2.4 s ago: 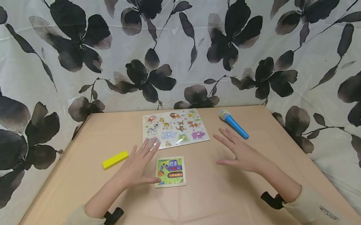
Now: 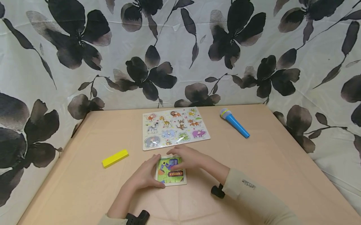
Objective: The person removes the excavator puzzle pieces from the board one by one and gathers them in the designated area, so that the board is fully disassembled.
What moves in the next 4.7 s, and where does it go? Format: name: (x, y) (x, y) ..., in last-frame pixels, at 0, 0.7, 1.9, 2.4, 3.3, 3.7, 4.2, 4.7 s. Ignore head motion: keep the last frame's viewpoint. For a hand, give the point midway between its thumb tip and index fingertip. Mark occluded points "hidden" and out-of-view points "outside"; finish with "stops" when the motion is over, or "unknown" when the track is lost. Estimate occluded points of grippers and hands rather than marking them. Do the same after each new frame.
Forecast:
green corner puzzle piece with excavator arm joint: (163, 162) (163, 162) (166, 161) (165, 161) (167, 162) (168, 164) (182, 158) (197, 157)
right hand: (167, 163) (165, 163) (165, 164) (165, 164) (164, 169) (169, 165) (183, 159) (199, 158)

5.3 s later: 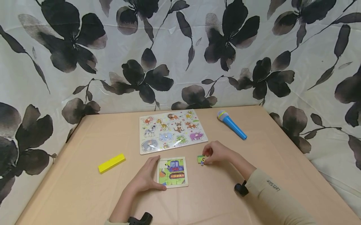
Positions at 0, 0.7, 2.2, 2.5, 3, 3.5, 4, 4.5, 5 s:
right hand: (203, 161) (202, 160) (171, 165) (168, 166) (167, 168) (168, 168) (167, 168) (167, 167) (171, 160)

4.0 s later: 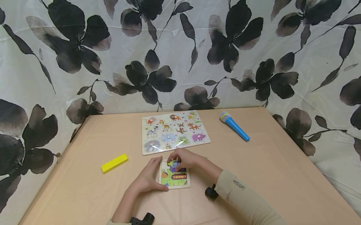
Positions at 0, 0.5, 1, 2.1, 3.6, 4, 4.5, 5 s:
puzzle piece with blue excavator cab window: (174, 164) (174, 165) (177, 160) (198, 157) (216, 161) stops
right hand: (170, 168) (170, 168) (174, 161) (199, 156) (218, 160) (217, 158) (210, 156) (194, 159)

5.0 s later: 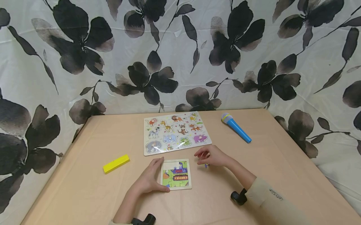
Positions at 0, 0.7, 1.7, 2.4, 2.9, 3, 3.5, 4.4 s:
green and blue corner puzzle piece: (184, 166) (184, 166) (184, 165) (184, 164) (191, 161) (194, 161) (209, 160) (231, 161)
right hand: (195, 161) (180, 169) (180, 170) (182, 165) (190, 163) (192, 162) (208, 160) (231, 161)

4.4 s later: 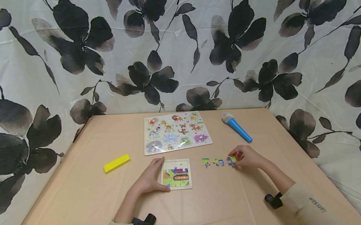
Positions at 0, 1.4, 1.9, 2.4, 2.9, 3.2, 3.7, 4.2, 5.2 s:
puzzle piece with orange excavator bucket: (168, 176) (168, 176) (168, 176) (168, 176) (168, 176) (168, 175) (169, 174) (169, 173) (191, 174)
right hand: (232, 161) (218, 163) (200, 168) (181, 174) (168, 175) (169, 176) (169, 177) (170, 174) (193, 174)

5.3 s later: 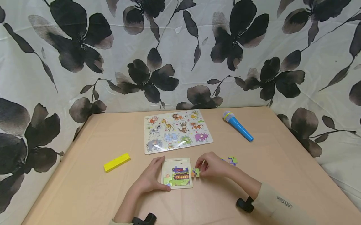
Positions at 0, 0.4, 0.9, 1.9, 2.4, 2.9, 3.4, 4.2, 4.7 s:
puzzle piece with orange excavator bucket: (196, 173) (207, 174) stops
puzzle piece with purple excavator body: (177, 173) (177, 173) (177, 173) (177, 173) (177, 173) (177, 173) (177, 171) (181, 170) (193, 169)
right hand: (197, 173) (209, 175) (211, 174) (189, 172) (177, 173) (175, 174) (175, 174) (179, 171) (191, 169)

